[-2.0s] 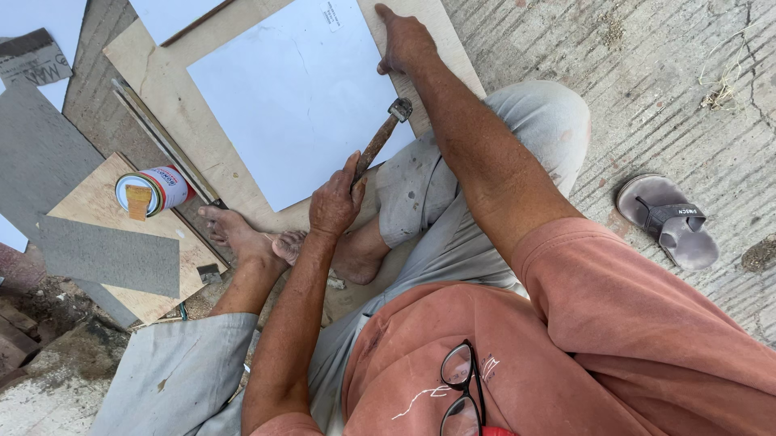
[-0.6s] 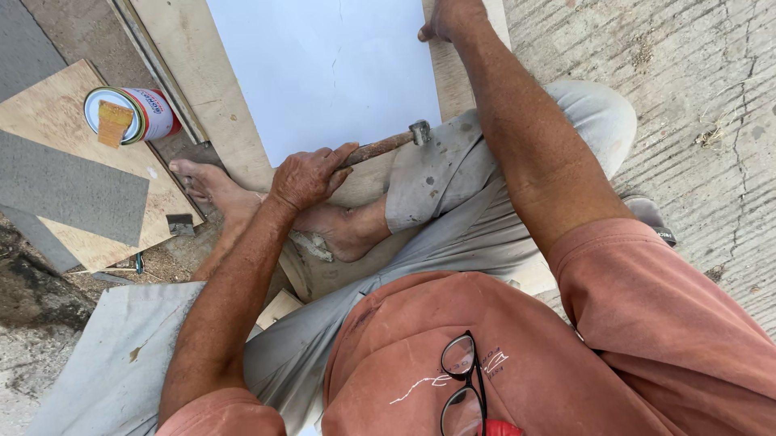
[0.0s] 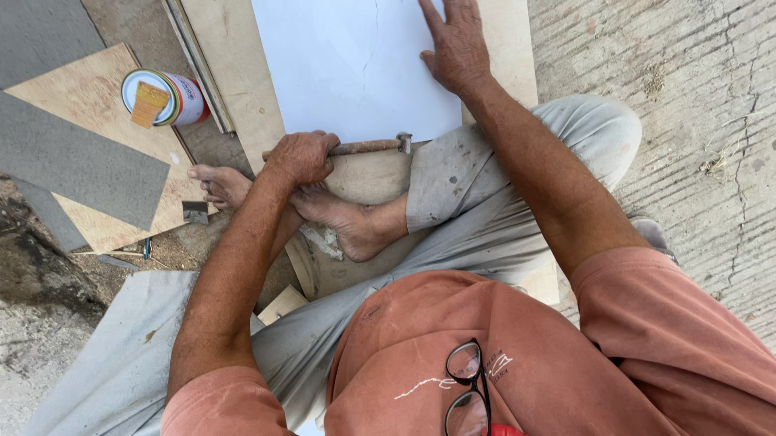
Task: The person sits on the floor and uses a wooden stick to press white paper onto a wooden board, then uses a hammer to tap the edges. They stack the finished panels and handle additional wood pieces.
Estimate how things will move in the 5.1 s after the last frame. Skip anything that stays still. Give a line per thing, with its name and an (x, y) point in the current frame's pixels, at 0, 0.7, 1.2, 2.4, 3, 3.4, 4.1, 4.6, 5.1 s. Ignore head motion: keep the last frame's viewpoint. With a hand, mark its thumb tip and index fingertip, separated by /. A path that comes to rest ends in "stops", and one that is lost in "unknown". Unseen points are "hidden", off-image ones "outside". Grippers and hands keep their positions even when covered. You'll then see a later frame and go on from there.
wooden-handled hammer: (349, 148) (317, 151) (263, 157) (241, 141) (239, 107) (236, 83) (219, 14) outside outside
left hand: (330, 162)/(336, 146) (315, 165)/(308, 158) (265, 173)/(258, 165) (243, 164)/(234, 157) (242, 140)/(232, 137) (242, 117)/(233, 118) (238, 64)/(227, 60) (315, 33)/(306, 31) (394, 8)/(388, 2)
right hand: (420, 57)/outside (389, 94)/(385, 49) (392, 93)/(388, 50) (395, 97)/(392, 54) (395, 99)/(392, 56) (395, 101)/(390, 57) (393, 103)/(389, 60) (391, 104)/(385, 60) (386, 104)/(382, 61)

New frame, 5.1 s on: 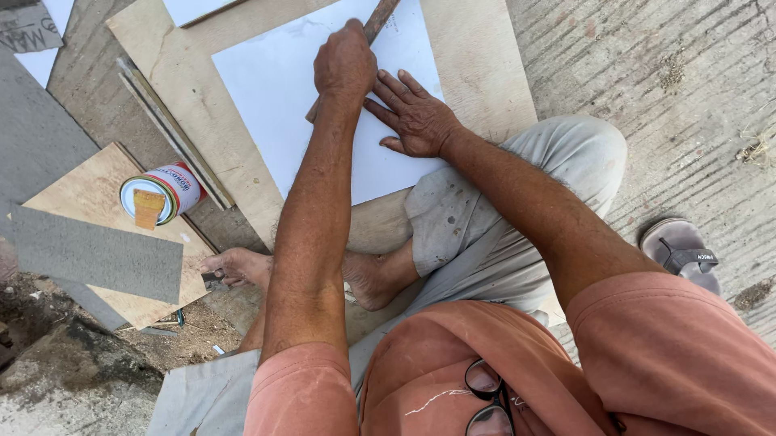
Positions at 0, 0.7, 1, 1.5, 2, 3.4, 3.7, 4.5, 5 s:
wooden-handled hammer: (372, 27) (284, 143) (217, 195) (247, 215) stops
white laminated panel with small stamp: (321, 99) (321, 99) (321, 99) (327, 99) (275, 118) (202, 78) (207, 80) (215, 81) (303, 130)
left hand: (367, 47)/(360, 41) (305, 144)/(291, 143) (244, 178)/(210, 170) (260, 163)/(241, 154) (161, 191)/(169, 187) (54, 159)/(77, 141) (60, 153)/(84, 138) (68, 148)/(92, 135) (197, 229)/(206, 207)
right hand: (377, 144)/(365, 99) (377, 134)/(357, 98) (386, 103)/(410, 43) (406, 82)/(445, 27) (393, 86)/(394, 42) (363, 106)/(367, 73) (364, 109)/(367, 74) (369, 112)/(370, 77) (351, 197)/(336, 162)

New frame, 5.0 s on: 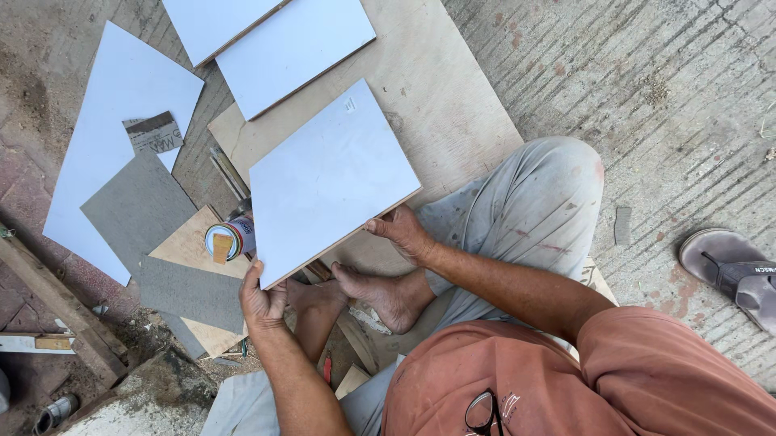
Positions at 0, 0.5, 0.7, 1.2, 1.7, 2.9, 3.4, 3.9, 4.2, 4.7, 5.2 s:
white laminated panel with small stamp: (330, 179) (376, 155) (385, 136) (255, 6) (260, 31) (682, 42) (699, 50) (699, 50) (699, 50) hidden hidden
white laminated panel: (218, 22) (218, 22) (218, 22) (218, 22) (218, 22) (557, 32) (530, 77) stops
white laminated panel: (297, 55) (297, 55) (297, 55) (297, 55) (297, 55) (297, 55) (283, 34) (351, 34) (570, 2) (619, 87) (584, 145)
left hand: (256, 263)/(265, 248) (320, 252)/(315, 232) (333, 236)/(328, 216) (202, 65)/(194, 49) (190, 43)/(188, 54) (532, 56)/(509, 33) (260, 100)/(240, 102) (304, 128)/(304, 126) (471, 67)/(466, 69) (376, 137)/(364, 106) outside
right hand: (365, 225)/(358, 202) (421, 196)/(416, 183) (432, 176)/(428, 165) outside outside (721, 132)/outside (382, 50)/outside (440, 35)/(442, 32) (686, 112)/(695, 97) (658, 74)/(657, 68) (439, 189)/(419, 182)

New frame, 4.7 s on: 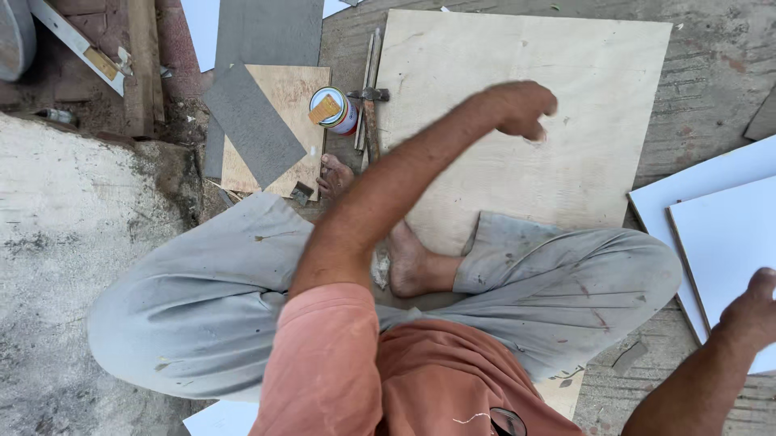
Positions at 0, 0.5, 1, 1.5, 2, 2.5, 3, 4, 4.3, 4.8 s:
white laminated panel: (734, 260) (701, 272) stops
narrow grey laminate strip: hidden (240, 356) (290, 300) (269, 300) (260, 294) stops
slim white cutter tool: hidden (308, 344) (308, 344) (308, 344) (308, 345) (247, 368) stops
plain rectangular plywood piece: hidden (299, 365) (299, 365) (299, 365) (299, 365) (299, 365) (299, 365) (299, 365) (313, 334) (211, 312)
left hand: (537, 139)/(545, 109) (194, 250)/(186, 224) (318, 345)/(287, 335) (286, 343)/(256, 340) (341, 348)/(327, 346) (307, 338)/(275, 338) (320, 331)/(281, 322) (319, 327)/(299, 289) (317, 329)/(303, 295) (186, 272)/(178, 276)
right hand: (760, 275)/(758, 272) (522, 218)/(509, 200) (547, 186)/(540, 171) (550, 195)/(544, 181) (536, 193)/(529, 180) (548, 200)/(543, 189) (545, 203)/(543, 189) (540, 192)/(539, 178) (545, 193)/(545, 180) (554, 186)/(552, 174)

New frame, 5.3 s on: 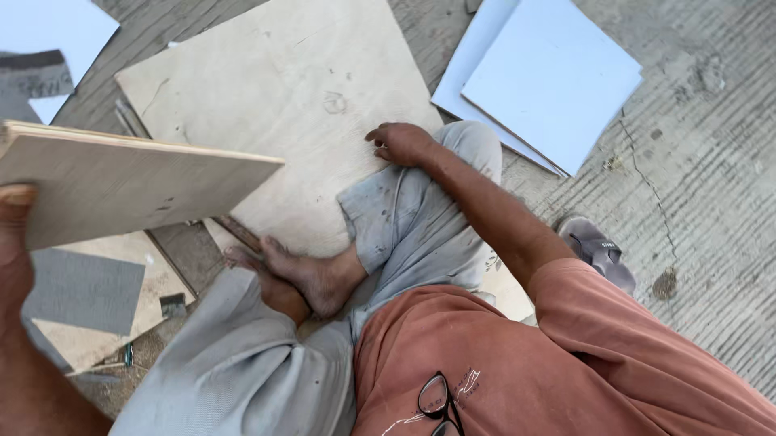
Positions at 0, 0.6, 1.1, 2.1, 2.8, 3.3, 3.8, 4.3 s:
plain rectangular plywood piece: (133, 182) (293, 126) (301, 111) (305, 113) (293, 93) (296, 93) (300, 93) (302, 95)
left hand: (105, 184)/(68, 182) (295, 220)/(304, 196) (299, 206)/(291, 173) (310, 219)/(298, 189) (320, 212)/(307, 178) (324, 216)/(311, 180) (320, 218)/(309, 185) (315, 220)/(305, 190)
right hand: (379, 152)/(367, 136) (373, 179)/(366, 159) (374, 178)/(368, 159) (357, 192)/(347, 155) (355, 177)/(347, 142) (360, 173)/(351, 139) stops

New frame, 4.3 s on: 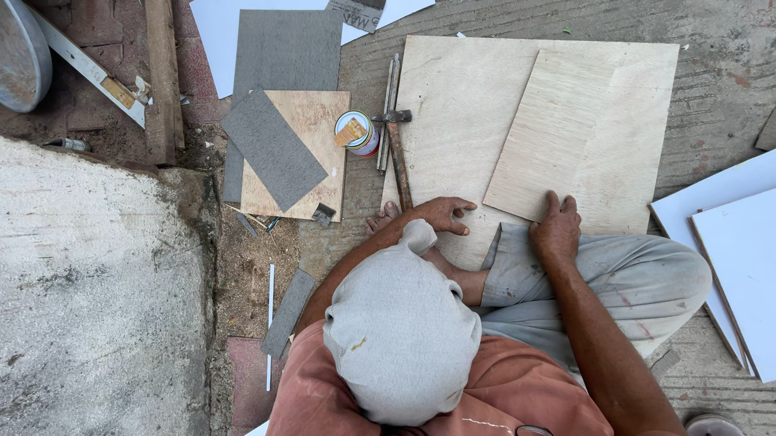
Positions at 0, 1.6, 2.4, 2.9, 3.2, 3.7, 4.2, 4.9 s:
plywood piece printed FULL CORE: hidden (345, 374) (341, 356) (315, 351) (308, 352) (293, 228) (473, 117) (472, 122)
long white laminate sheet: (258, 430) outside outside outside outside outside hidden hidden
left hand: (468, 234)/(475, 205) (327, 399)/(321, 388) (344, 360)/(310, 359) (329, 372)/(305, 369) (315, 368)/(314, 374) (260, 221)/(253, 205) (442, 46)/(442, 45) (464, 180)/(451, 139)

